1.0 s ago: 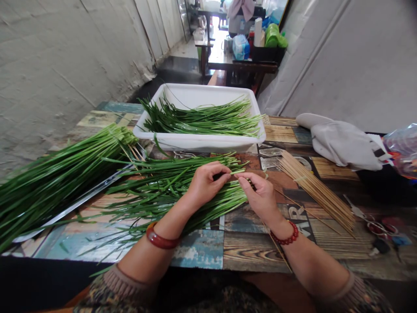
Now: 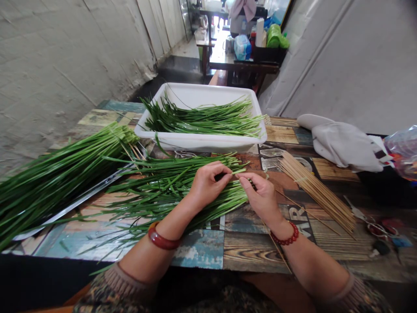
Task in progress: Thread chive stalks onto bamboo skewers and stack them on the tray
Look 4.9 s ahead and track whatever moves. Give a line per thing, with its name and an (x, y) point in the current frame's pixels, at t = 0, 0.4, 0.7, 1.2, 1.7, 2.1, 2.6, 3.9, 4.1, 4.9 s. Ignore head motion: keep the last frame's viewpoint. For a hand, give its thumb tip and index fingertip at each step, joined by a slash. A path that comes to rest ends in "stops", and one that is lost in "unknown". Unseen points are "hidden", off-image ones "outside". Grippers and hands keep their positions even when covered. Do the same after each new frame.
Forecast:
bamboo skewer threaded with chives: (222, 203) (222, 203) (222, 203) (222, 203) (222, 204) (222, 204) (224, 202) (197, 187) (199, 187) (181, 204)
left hand: (231, 174)/(233, 178) (232, 175)/(233, 179) (232, 176)/(234, 181) (233, 175)/(234, 180) (233, 177)/(236, 182) (233, 180)/(237, 185) (236, 183)/(235, 183) (207, 131)/(204, 130) (189, 119)/(190, 121) (204, 174)/(214, 152)
right hand: (242, 180)/(235, 177) (242, 180)/(236, 177) (242, 179)/(236, 178) (242, 180)/(236, 178) (242, 179)/(237, 179) (242, 178)/(240, 172) (252, 172)/(240, 174) (240, 176)/(236, 182) (240, 178)/(236, 183) (235, 185)/(227, 187)

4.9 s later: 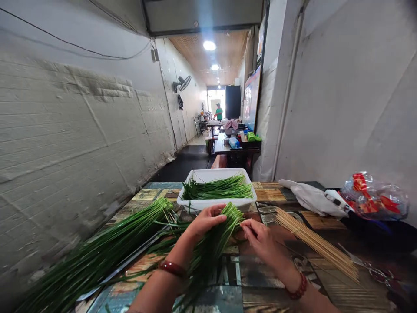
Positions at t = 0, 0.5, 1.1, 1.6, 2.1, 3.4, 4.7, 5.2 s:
bamboo skewer threaded with chives: (215, 242) (218, 247) (219, 250) (222, 250) (223, 248) (223, 251) (227, 253) (227, 253)
left hand: (228, 217)/(231, 207) (241, 226)/(241, 224) (243, 230)/(242, 225) (243, 222)/(241, 226) (243, 219)/(242, 227) (251, 234)/(249, 232) (249, 229)/(244, 230) (246, 224)/(243, 227)
right hand: (245, 227)/(241, 230) (250, 231)/(247, 235) (249, 231)/(247, 237) (253, 234)/(252, 240) (253, 234)/(251, 240) (253, 235)/(251, 245) (255, 239)/(254, 250) (255, 238)/(255, 251)

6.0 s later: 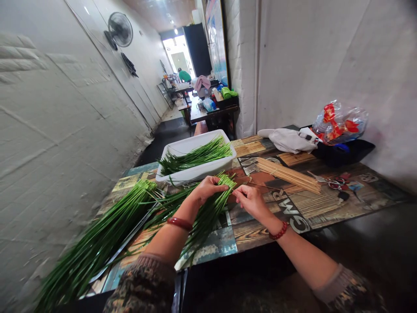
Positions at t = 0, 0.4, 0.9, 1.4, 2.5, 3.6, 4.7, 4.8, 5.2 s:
bamboo skewer threaded with chives: (210, 211) (211, 210) (214, 209) (214, 210) (212, 211) (215, 215) (224, 228) stops
left hand: (231, 189)/(229, 190) (231, 189)/(229, 189) (230, 184)/(225, 188) (228, 189)/(227, 189) (188, 194)/(190, 191) (209, 190)/(214, 190) (235, 210)/(232, 209) (235, 213)/(232, 209) (225, 193)/(225, 194)
right hand: (235, 191)/(236, 200) (236, 192)/(237, 202) (236, 192)/(239, 202) (235, 193)/(236, 201) (231, 181)/(231, 186) (235, 184)/(235, 185) (248, 226)/(244, 222) (247, 225)/(243, 222) (251, 229)/(246, 226)

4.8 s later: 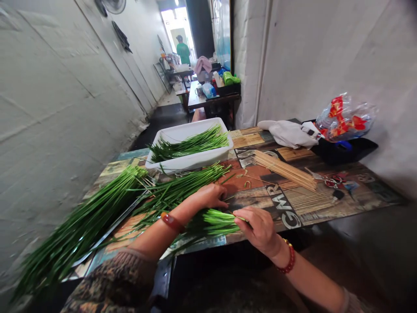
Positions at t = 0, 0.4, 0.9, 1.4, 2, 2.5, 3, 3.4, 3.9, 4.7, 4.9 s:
bamboo skewer threaded with chives: (212, 223) (213, 224) (207, 210) (205, 207) (210, 205) (207, 206) (207, 206) (212, 204) (213, 200) (216, 200) (217, 200)
single chive stalk: hidden (220, 180) (184, 157) (186, 89) hidden hidden hidden hidden hidden hidden hidden
single chive stalk: hidden hidden hidden hidden hidden (180, 162) (193, 160) (213, 172) (218, 174) stops
left hand: (226, 206)/(223, 201) (217, 185)/(217, 186) (193, 131)/(191, 131) (187, 103)/(189, 105) (192, 179)/(189, 179) (184, 167)/(184, 163) (199, 151)/(199, 153) (218, 173)/(216, 179) (220, 172)/(218, 177) (220, 173)/(219, 178) (222, 175)/(220, 180)
right hand: (237, 220)/(233, 217) (240, 225)/(235, 222) (233, 180)/(231, 183) (228, 176)/(227, 181) (227, 174)/(226, 179) (227, 175)/(227, 181) (225, 177)/(225, 182) (226, 177)/(225, 181) (226, 177)/(222, 178) (228, 172)/(225, 176) (228, 173)/(225, 174)

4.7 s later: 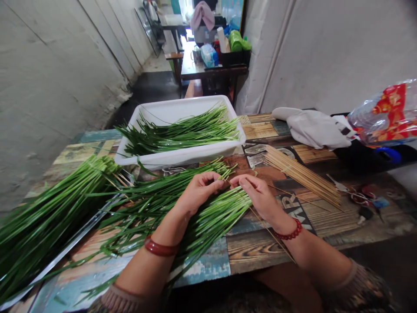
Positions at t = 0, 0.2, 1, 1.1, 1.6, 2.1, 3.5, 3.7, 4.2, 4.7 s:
left hand: (228, 181)/(224, 186) (230, 184)/(226, 189) (233, 186)/(228, 190) (233, 186)/(228, 192) (233, 186)/(230, 191) (232, 183)/(230, 190) (230, 180)/(229, 168) (230, 182)/(229, 169) (232, 184)/(232, 169) (229, 185)/(230, 193)

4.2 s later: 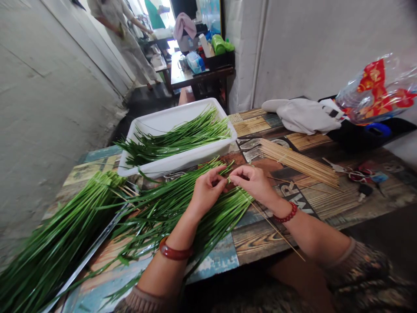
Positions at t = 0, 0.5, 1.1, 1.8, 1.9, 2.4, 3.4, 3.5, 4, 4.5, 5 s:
bamboo skewer threaded with chives: (223, 217) (223, 217) (223, 217) (223, 217) (223, 217) (223, 217) (213, 217) (213, 216) (214, 212) stops
single chive stalk: (227, 178) (228, 180) (228, 178) (228, 176) (225, 174) (216, 177) (204, 176) (205, 175) (207, 173) (215, 174) (213, 175)
left hand: (229, 181)/(228, 167) (226, 182)/(229, 190) (229, 182)/(231, 186) (229, 179)/(227, 188) (227, 177)/(225, 186) (219, 176)/(219, 183) (208, 179)/(213, 183) (208, 177)/(213, 182) (209, 174)/(212, 180) (214, 173)/(218, 180) (214, 174)/(215, 185)
right hand: (231, 178)/(231, 180) (233, 174)/(233, 178) (233, 173)/(233, 177) (237, 167)/(235, 170) (248, 157)/(243, 157) (269, 202)/(263, 196) (233, 193)/(234, 189) (230, 189)/(227, 183) (223, 181)/(218, 175) stops

